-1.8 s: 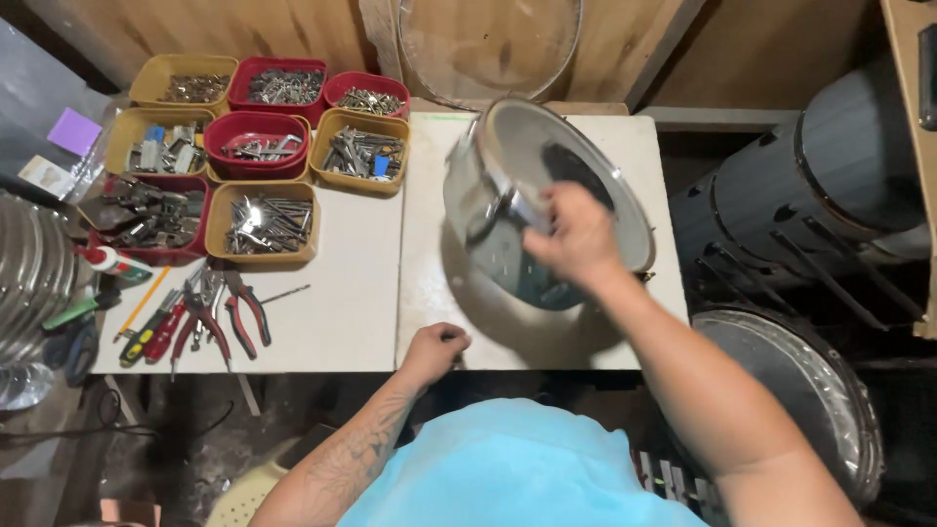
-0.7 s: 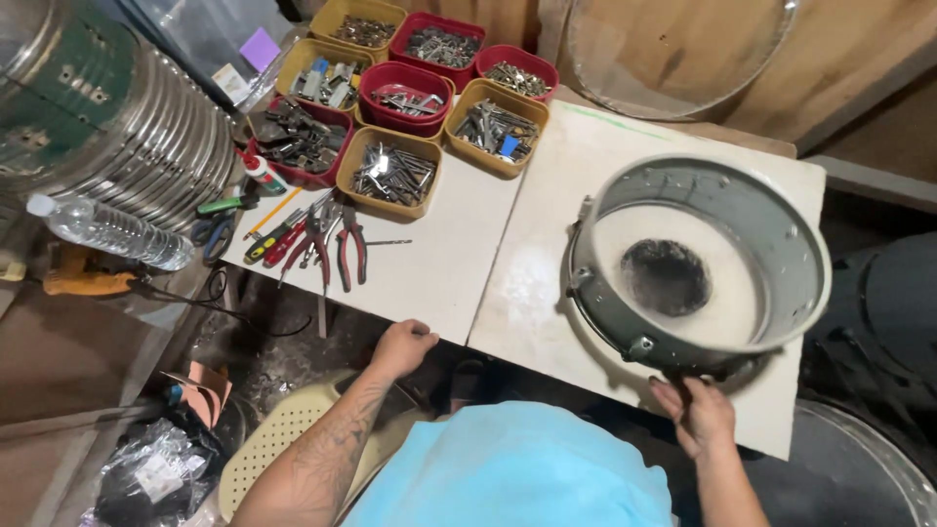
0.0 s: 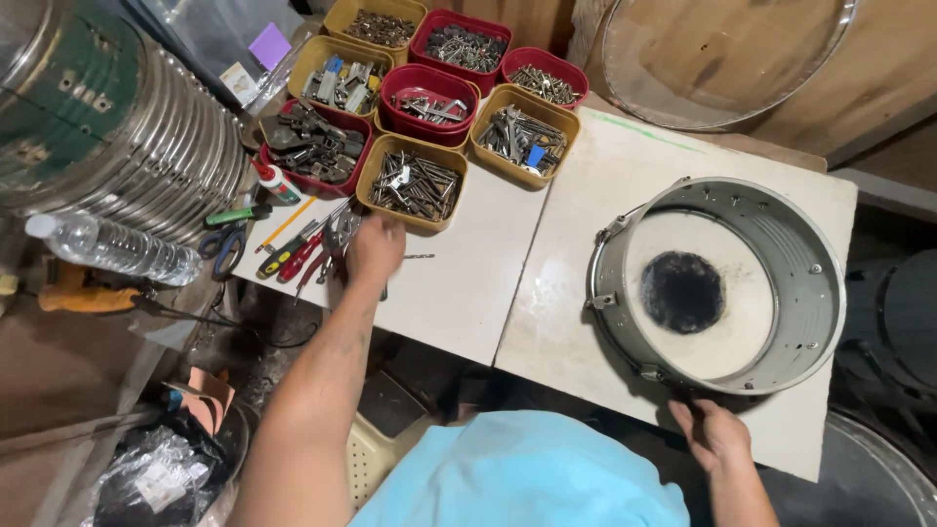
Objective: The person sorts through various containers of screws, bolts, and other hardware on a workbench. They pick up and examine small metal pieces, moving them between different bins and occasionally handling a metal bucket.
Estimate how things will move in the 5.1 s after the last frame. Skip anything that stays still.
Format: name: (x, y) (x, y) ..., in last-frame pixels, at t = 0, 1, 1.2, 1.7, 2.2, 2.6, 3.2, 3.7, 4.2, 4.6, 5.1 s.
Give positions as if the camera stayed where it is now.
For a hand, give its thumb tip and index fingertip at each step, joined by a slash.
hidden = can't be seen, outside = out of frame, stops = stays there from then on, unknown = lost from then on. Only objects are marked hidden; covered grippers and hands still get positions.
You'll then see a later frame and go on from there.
chrome snare strainer mechanism: (395, 181) (405, 177) (442, 211) (513, 262) (532, 314) (538, 310) stops
left hand: (399, 225)/(397, 228) (418, 191)/(394, 186) (447, 223)/(423, 214) (516, 277)/(504, 250) (537, 323)/(526, 309) (539, 325)/(536, 306) (493, 328)/(497, 314) (473, 201)/(477, 193) (536, 104)/(545, 104) (585, 148)/(577, 139) (532, 142)/(539, 141)
right hand: (699, 399)/(697, 401) (720, 416)/(720, 417) (723, 411)/(721, 411) (734, 435)/(731, 431) (731, 441)/(728, 433) (726, 431)/(724, 423) (726, 394)/(730, 408) (715, 387)/(720, 380) stops

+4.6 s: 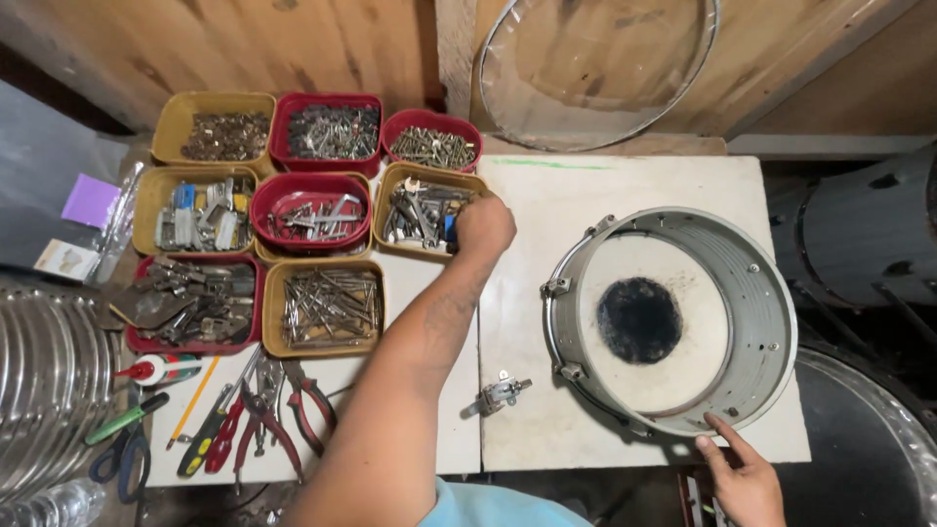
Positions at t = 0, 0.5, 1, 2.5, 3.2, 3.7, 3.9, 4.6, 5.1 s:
yellow tub of wrenches and hardware with a blue piece: (429, 212) (441, 230) (439, 230) (440, 234) (435, 325) (435, 336) stops
left hand: (498, 213)/(486, 204) (440, 234)/(447, 228) (464, 225)/(466, 230) (471, 287)/(475, 286) (427, 318)/(432, 310) (404, 371)/(424, 370) (401, 372)/(419, 364) (433, 341)/(469, 315) (417, 359)/(443, 345)

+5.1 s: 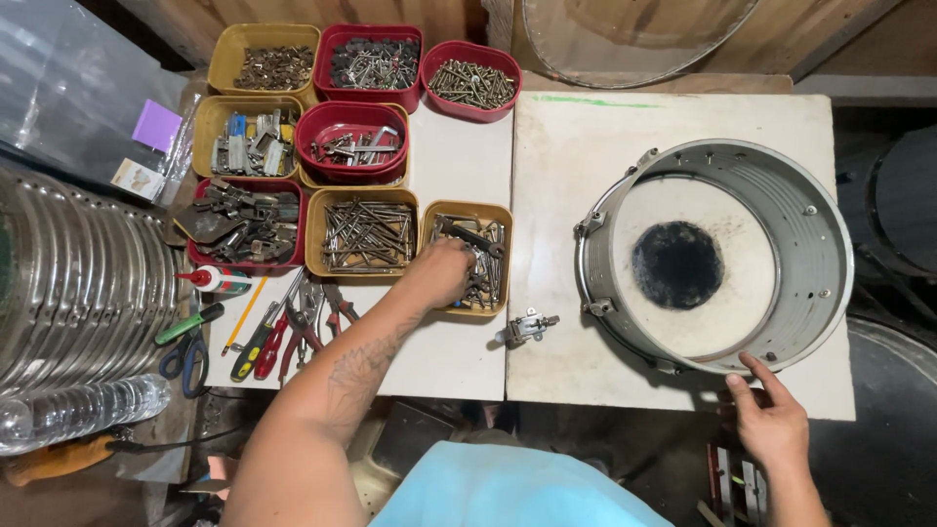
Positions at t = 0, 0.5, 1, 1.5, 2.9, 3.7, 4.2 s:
yellow tub of wrenches and hardware with a blue piece: (467, 259) (467, 259) (467, 259) (472, 234) (475, 205) stops
small red oval tub of screws: (471, 81) (471, 81) (471, 81) (471, 81) (482, 99) (509, 194) (442, 319)
left hand: (448, 281)/(474, 272) (499, 246)/(502, 238) (490, 272)/(496, 266) (508, 279)/(505, 288) (523, 133)/(522, 134) (492, 257)/(494, 264) (419, 382)/(429, 378)

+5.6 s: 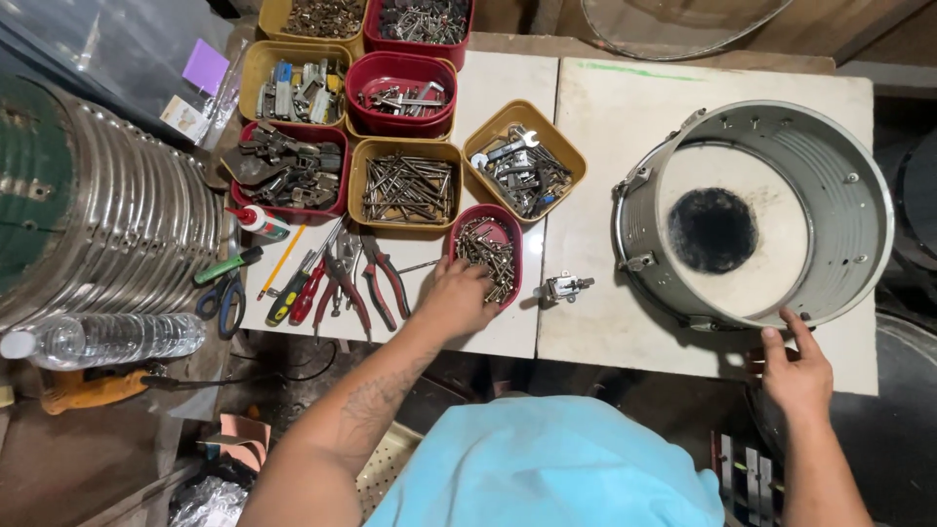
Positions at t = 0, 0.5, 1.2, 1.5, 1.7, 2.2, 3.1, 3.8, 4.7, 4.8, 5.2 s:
small red oval tub of screws: (486, 256) (486, 256) (486, 256) (486, 256) (486, 256) (486, 256) (486, 256) (486, 256) (486, 256) (489, 262) (484, 276)
left hand: (502, 308)/(493, 293) (495, 230)/(497, 237) (494, 234)/(499, 235) (503, 243)/(493, 244) (491, 247)/(493, 239) (490, 242)/(489, 250) (460, 232)/(455, 226) (480, 251)/(481, 222) (467, 244)/(456, 252) (478, 271)/(462, 276) (437, 268)/(449, 239)

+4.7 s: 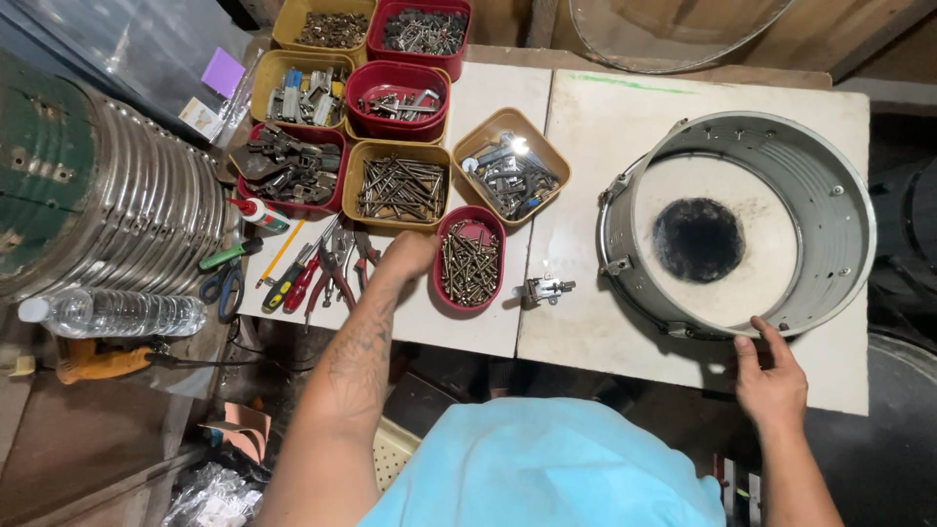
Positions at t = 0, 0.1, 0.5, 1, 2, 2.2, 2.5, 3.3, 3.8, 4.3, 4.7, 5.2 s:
small metal screw: hidden hidden hidden hidden hidden hidden hidden hidden (490, 261) (582, 289) (559, 288) (596, 316)
left hand: (441, 237)/(434, 247) (451, 264)/(438, 269) (417, 261)/(432, 235) (465, 278)/(482, 259) (456, 269)/(464, 260) (471, 267)/(481, 236) (463, 260)/(470, 256) (474, 247)/(477, 250) (491, 256)/(492, 260) (584, 289)/(585, 292) (565, 302)/(574, 285) (590, 321)/(592, 316)
right hand: (743, 338)/(755, 321) (745, 339)/(756, 321) (744, 339)/(756, 322) (744, 338)/(756, 321) (743, 339)/(755, 321) (743, 338)/(757, 320) (744, 338)/(756, 321) (743, 337)/(755, 320) (724, 333)/(749, 307) (583, 295)/(586, 281) (605, 303)/(613, 285) (598, 326)/(623, 305)

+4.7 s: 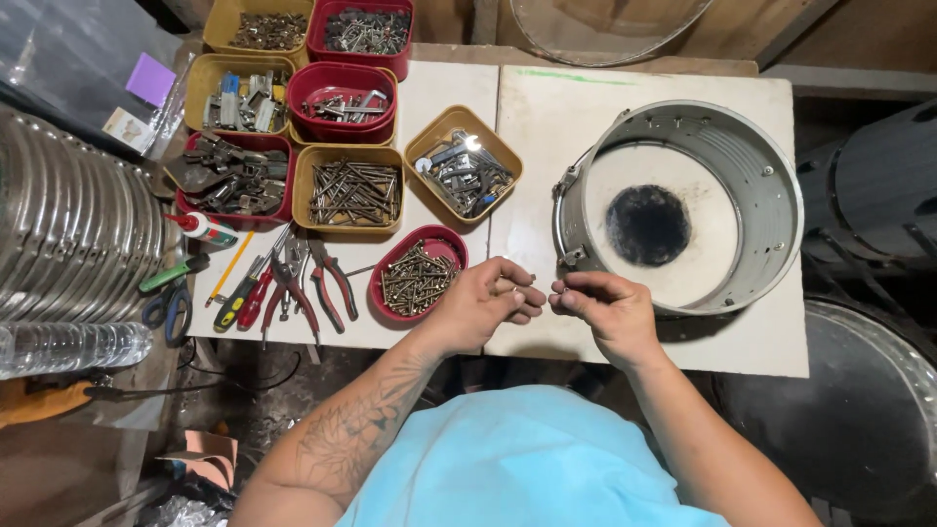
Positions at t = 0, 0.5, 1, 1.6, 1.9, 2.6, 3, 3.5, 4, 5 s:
small metal screw: (515, 285) (552, 311) (546, 312) (545, 313) (545, 318) (549, 329) (553, 325) (555, 314) (541, 315) (517, 279)
left hand: (522, 300)/(530, 281) (546, 317)/(546, 312) (541, 315)/(542, 306) (539, 313)/(533, 301) (542, 318)/(534, 306) (545, 330)/(540, 319) (549, 324)/(541, 315) (551, 312)/(540, 305) (535, 313)/(528, 304) (513, 276)/(507, 269)
right hand: (561, 297)/(568, 279) (555, 320)/(577, 298) (547, 315)/(562, 303) (550, 316)/(564, 299) (546, 321)/(562, 302) (552, 331)/(560, 321) (549, 329)/(553, 332) (548, 324)/(557, 314) (538, 318)/(546, 312) (518, 275)/(521, 277)

